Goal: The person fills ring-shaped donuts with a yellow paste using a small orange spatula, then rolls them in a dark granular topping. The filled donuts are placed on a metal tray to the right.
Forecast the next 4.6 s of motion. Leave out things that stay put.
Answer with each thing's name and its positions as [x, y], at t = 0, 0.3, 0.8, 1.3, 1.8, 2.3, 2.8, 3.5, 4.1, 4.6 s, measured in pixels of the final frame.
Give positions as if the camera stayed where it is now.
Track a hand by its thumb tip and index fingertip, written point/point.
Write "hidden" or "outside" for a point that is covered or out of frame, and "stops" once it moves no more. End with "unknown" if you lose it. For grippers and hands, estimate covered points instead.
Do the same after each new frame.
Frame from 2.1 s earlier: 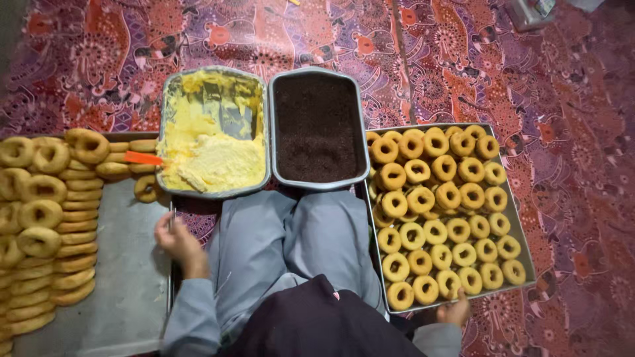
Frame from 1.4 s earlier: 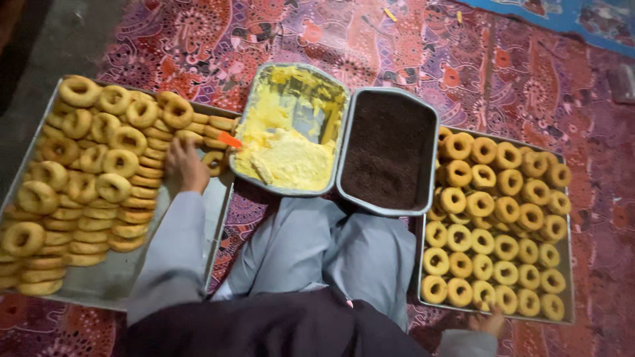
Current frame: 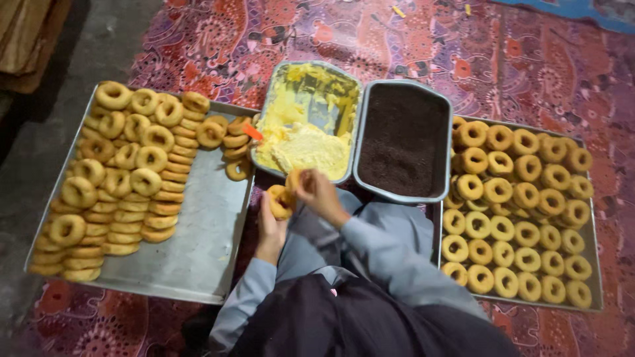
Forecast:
golden ring donut: [280, 202] [275, 188] [273, 185] [273, 189] [282, 184] [312, 183] [384, 161] [378, 165] [463, 218] [461, 220]
golden ring donut: [297, 181] [295, 157] [292, 160] [280, 177] [298, 180] [342, 177] [410, 165] [402, 145] [475, 213] [476, 217]
left hand: [263, 194]/[281, 188] [253, 183]/[272, 175] [249, 186]/[270, 173] [253, 187]/[275, 173] [261, 185]/[284, 173] [295, 181]/[314, 172] [384, 166]/[378, 162] [369, 156]/[382, 155] [332, 176]/[319, 160] [240, 164]/[225, 153]
right hand: [296, 188]/[303, 176] [295, 172]/[292, 160] [290, 175]/[290, 161] [288, 195]/[284, 180] [302, 194]/[300, 179] [340, 191]/[343, 175] [418, 167]/[416, 162] [401, 158]/[408, 143] [477, 217]/[477, 215] [485, 220]/[491, 227]

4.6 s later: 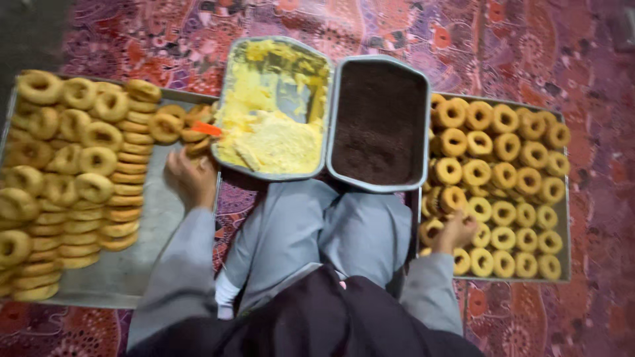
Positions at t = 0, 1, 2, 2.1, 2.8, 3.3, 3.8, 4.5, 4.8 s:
pale golden ring donut: hidden [201, 199] [275, 232] [285, 232] [273, 220] [266, 225] [248, 198] [252, 193] [255, 193]
pale golden ring donut: hidden hidden [286, 221] [294, 225] [308, 235] [268, 223] [248, 184] [270, 166] [257, 186]
left hand: [203, 164]/[184, 154] [206, 205]/[195, 196] [272, 233]/[271, 216] [270, 230]/[283, 217] [285, 225]/[265, 210] [243, 213]/[270, 202] [224, 196]/[244, 187] [230, 196]/[245, 185] [240, 192]/[255, 177]
right hand: [463, 205]/[469, 211] [430, 207]/[436, 204] [295, 252]/[287, 241] [305, 246]/[300, 236] [308, 254]/[306, 247] [277, 244]/[272, 228] [259, 197]/[253, 187] [271, 179]/[268, 171] [269, 202]/[263, 194]

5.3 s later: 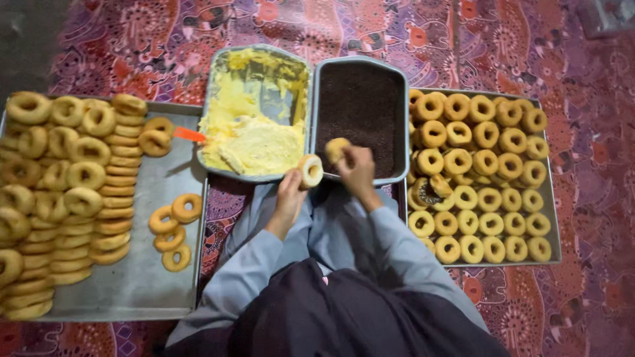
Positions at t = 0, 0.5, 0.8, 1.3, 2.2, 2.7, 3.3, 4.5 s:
pale golden ring donut: [311, 171] [343, 137] [344, 150] [417, 195] [425, 217] stops
pale golden ring donut: [337, 151] [375, 150] [358, 133] [421, 189] [437, 210] stops
golden ring donut: [164, 219] [164, 219] [164, 219] [164, 219] [164, 219] [164, 219] [164, 219] [266, 231]
golden-brown ring donut: [187, 207] [187, 207] [187, 207] [187, 207] [187, 207] [187, 207] [187, 207] [273, 205]
left hand: [298, 171]/[305, 164] [342, 138]/[340, 141] [337, 142]/[345, 139] [343, 152]/[344, 141] [292, 179]/[296, 175] [291, 181]/[295, 175] [274, 192]/[276, 187] [258, 220]/[257, 206]
right hand: [338, 159]/[342, 150] [387, 152]/[384, 143] [368, 142]/[373, 129] [427, 194]/[427, 187] [438, 173]/[461, 167] [423, 186]/[457, 170] [423, 187]/[452, 164] [278, 218]/[275, 200]

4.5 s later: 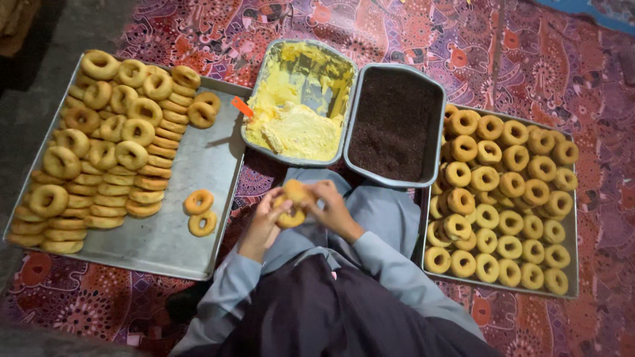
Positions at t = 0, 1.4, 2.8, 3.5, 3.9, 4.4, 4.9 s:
golden ring donut: [288, 212] [270, 172] [355, 150] [373, 145] [416, 169] [441, 254] [442, 255]
golden-brown ring donut: [295, 192] [296, 142] [390, 158] [386, 132] [417, 162] [451, 252] [453, 255]
left hand: [285, 198]/[285, 186] [253, 167]/[268, 159] [352, 147]/[354, 146] [364, 136]/[376, 136] [379, 156]/[387, 159] [269, 173]/[272, 168] [203, 200]/[198, 199]
right hand: [305, 198]/[305, 182] [294, 149]/[290, 138] [392, 157]/[395, 149] [395, 142]/[405, 128] [428, 167]/[429, 160] [462, 251]/[461, 250] [487, 251]/[495, 253]

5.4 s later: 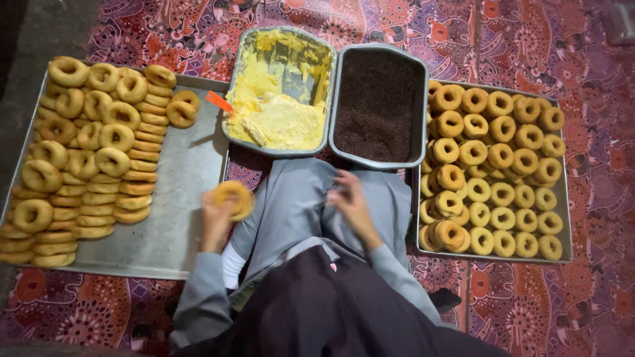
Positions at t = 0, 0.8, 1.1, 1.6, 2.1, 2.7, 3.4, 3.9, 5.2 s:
golden-brown ring donut: [230, 196] [278, 172] [277, 131] [276, 136] [276, 133] [273, 146] [382, 138] [372, 117] [461, 177]
pale golden ring donut: [240, 205] [267, 182] [254, 171] [258, 165] [259, 163] [271, 161] [352, 123] [362, 132] hidden
left hand: [232, 200]/[223, 189] [262, 175]/[261, 167] [229, 164]/[252, 160] [240, 167]/[253, 156] [241, 165]/[254, 153] [255, 156]/[270, 146] [354, 125]/[349, 125] [353, 125]/[363, 121] [200, 118]/[178, 103]
right hand: [332, 197]/[340, 174] [282, 170]/[283, 162] [272, 136]/[269, 130] [274, 143]/[271, 132] [276, 144]/[273, 136] [282, 156]/[280, 144] [398, 134]/[392, 130] [384, 116]/[400, 102] [488, 181]/[499, 182]

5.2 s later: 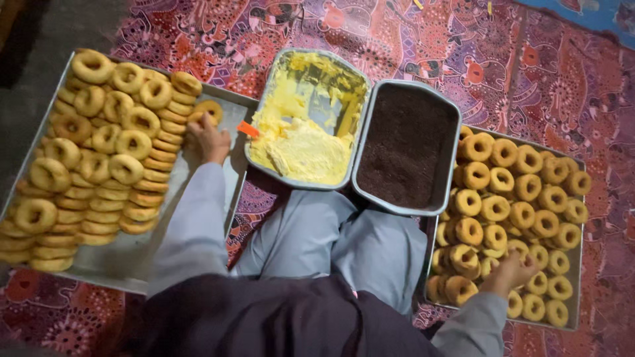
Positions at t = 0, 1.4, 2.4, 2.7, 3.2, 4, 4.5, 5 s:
golden-brown ring donut: [200, 122] [287, 228] [270, 204] [274, 201] [283, 199] [359, 185] [388, 169] [393, 181]
golden ring donut: [209, 111] [296, 220] [284, 188] [313, 169] [304, 189] [378, 169] [412, 186] [397, 168]
left hand: [225, 132]/[204, 114] [278, 213]/[282, 202] [254, 197]/[272, 188] [259, 200]/[273, 186] [266, 193]/[285, 184] [343, 180]/[354, 176] [381, 169]/[377, 168] [382, 166]/[392, 166]
right hand: [516, 246]/[528, 249] [302, 233]/[301, 220] [290, 203]/[287, 193] [308, 181]/[303, 172] [310, 210]/[306, 196] [379, 184]/[385, 172] [428, 189]/[423, 179] [423, 175]/[427, 163]

